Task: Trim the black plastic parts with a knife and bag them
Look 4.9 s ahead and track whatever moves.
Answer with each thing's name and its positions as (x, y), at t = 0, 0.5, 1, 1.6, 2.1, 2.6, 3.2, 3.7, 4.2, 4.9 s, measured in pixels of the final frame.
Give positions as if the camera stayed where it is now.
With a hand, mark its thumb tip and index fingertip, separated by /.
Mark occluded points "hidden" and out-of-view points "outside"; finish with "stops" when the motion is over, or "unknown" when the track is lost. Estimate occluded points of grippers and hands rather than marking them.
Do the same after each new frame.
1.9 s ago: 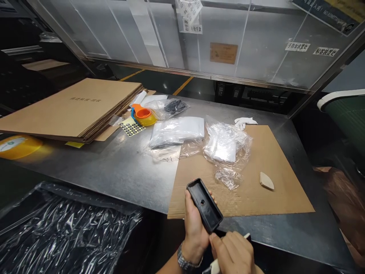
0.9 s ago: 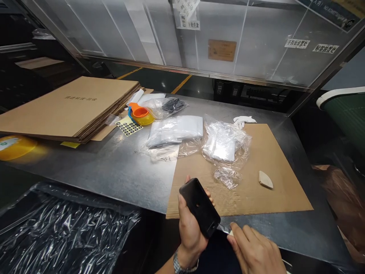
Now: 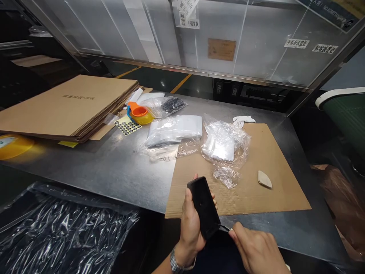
black plastic housing: (204, 207) (206, 208) (210, 212) (221, 225) (231, 247) (227, 238) (233, 239) (213, 220) (205, 180) (204, 184)
cream-handled trimming knife: (246, 243) (231, 262) (250, 205) (247, 203) stops
left hand: (190, 187)/(196, 177) (187, 197)/(193, 179) (203, 187)/(219, 197) (218, 197)/(232, 210) (222, 206)/(238, 228) (217, 202)/(235, 221) (218, 206)/(233, 215) (210, 197)/(224, 208) (206, 179)/(200, 168) (204, 183)/(202, 170)
right hand: (233, 233)/(238, 243) (222, 239)/(225, 266) (241, 195)/(241, 197) (213, 248)/(219, 240) (227, 216)/(224, 203) (235, 209)/(231, 198) (231, 206)/(225, 204) (235, 182)/(230, 186) (231, 161)/(228, 161) (224, 157)/(226, 155)

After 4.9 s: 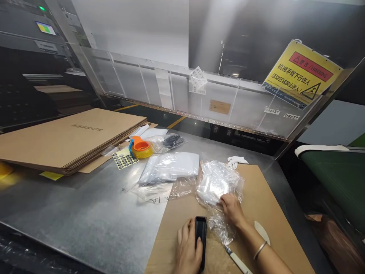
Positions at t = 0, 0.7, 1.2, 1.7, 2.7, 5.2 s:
black plastic housing: (200, 242) (195, 262) (195, 262) (195, 267) outside hidden
small clear plastic bag: (218, 190) (226, 217) (213, 220) (182, 218) (193, 245) hidden
left hand: (196, 237)/(194, 219) (228, 200)/(228, 205) (206, 213)/(210, 205) (177, 234)/(182, 231) (192, 273)/(203, 260) unknown
right hand: (219, 201)/(220, 199) (226, 202)/(228, 207) (216, 213)/(216, 216) (206, 260)/(205, 267) (211, 259)/(206, 254) outside

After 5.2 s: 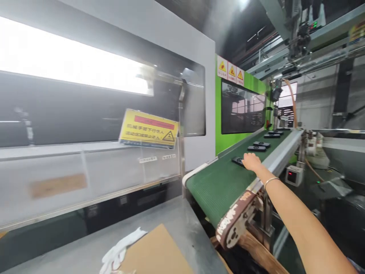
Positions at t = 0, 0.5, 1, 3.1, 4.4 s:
black plastic housing: (241, 162) (176, 241) hidden hidden hidden
right hand: (240, 157)/(241, 153) (185, 251)/(184, 234) outside unknown

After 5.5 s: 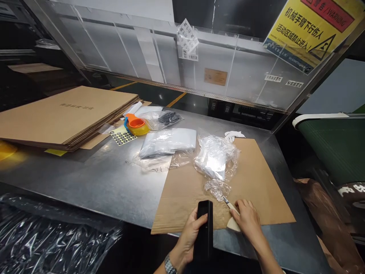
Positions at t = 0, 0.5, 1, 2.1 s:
cream-handled trimming knife: (238, 213) (261, 198) (236, 222) (243, 235)
black plastic housing: (204, 232) (208, 234) (212, 246) (215, 253)
left hand: (211, 214)/(208, 207) (202, 206)/(206, 198) (208, 216)/(226, 228) (210, 227)/(226, 242)
right hand: (234, 206)/(236, 208) (252, 191)/(249, 188) (222, 231)/(219, 222) (227, 243)/(221, 237)

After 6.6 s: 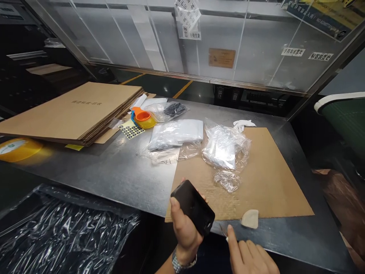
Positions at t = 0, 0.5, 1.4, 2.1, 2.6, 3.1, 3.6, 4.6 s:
cream-handled trimming knife: (235, 250) (243, 249) (243, 248) (244, 243) (239, 247) (236, 245) (249, 214) (246, 227)
black plastic housing: (193, 207) (199, 210) (201, 211) (204, 210) (206, 210) (222, 224) (230, 245) (225, 239)
left hand: (172, 197)/(184, 180) (183, 190)/(196, 178) (188, 188)/(200, 179) unknown
right hand: (237, 239)/(230, 230) (233, 244)/(231, 226) (234, 243)/(231, 229) (233, 239)/(238, 248) (232, 245)/(229, 258) (218, 250)/(231, 254) (233, 214)/(233, 210) (230, 227)/(236, 226)

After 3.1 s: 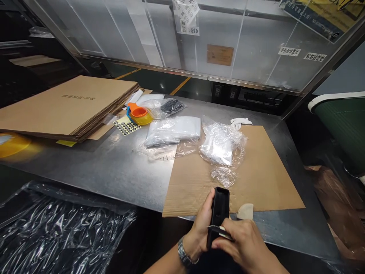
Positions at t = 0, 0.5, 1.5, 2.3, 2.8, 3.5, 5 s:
cream-handled trimming knife: (231, 235) (244, 206) (241, 219) (252, 217) (253, 239) (242, 232) (243, 227)
black plastic housing: (218, 216) (226, 236) (220, 231) (222, 233) (221, 218) (224, 227) (224, 227)
left hand: (215, 189)/(226, 207) (221, 201)/(237, 228) (214, 199)/(224, 205) (220, 198)/(237, 222) (209, 200)/(212, 190) (220, 215)/(211, 205) (222, 216)/(212, 206)
right hand: (214, 240)/(226, 244) (229, 207)/(229, 204) (226, 219)/(231, 219) (236, 206)/(233, 212) (246, 250)/(237, 221) (235, 227)/(229, 210) (238, 220)/(231, 204)

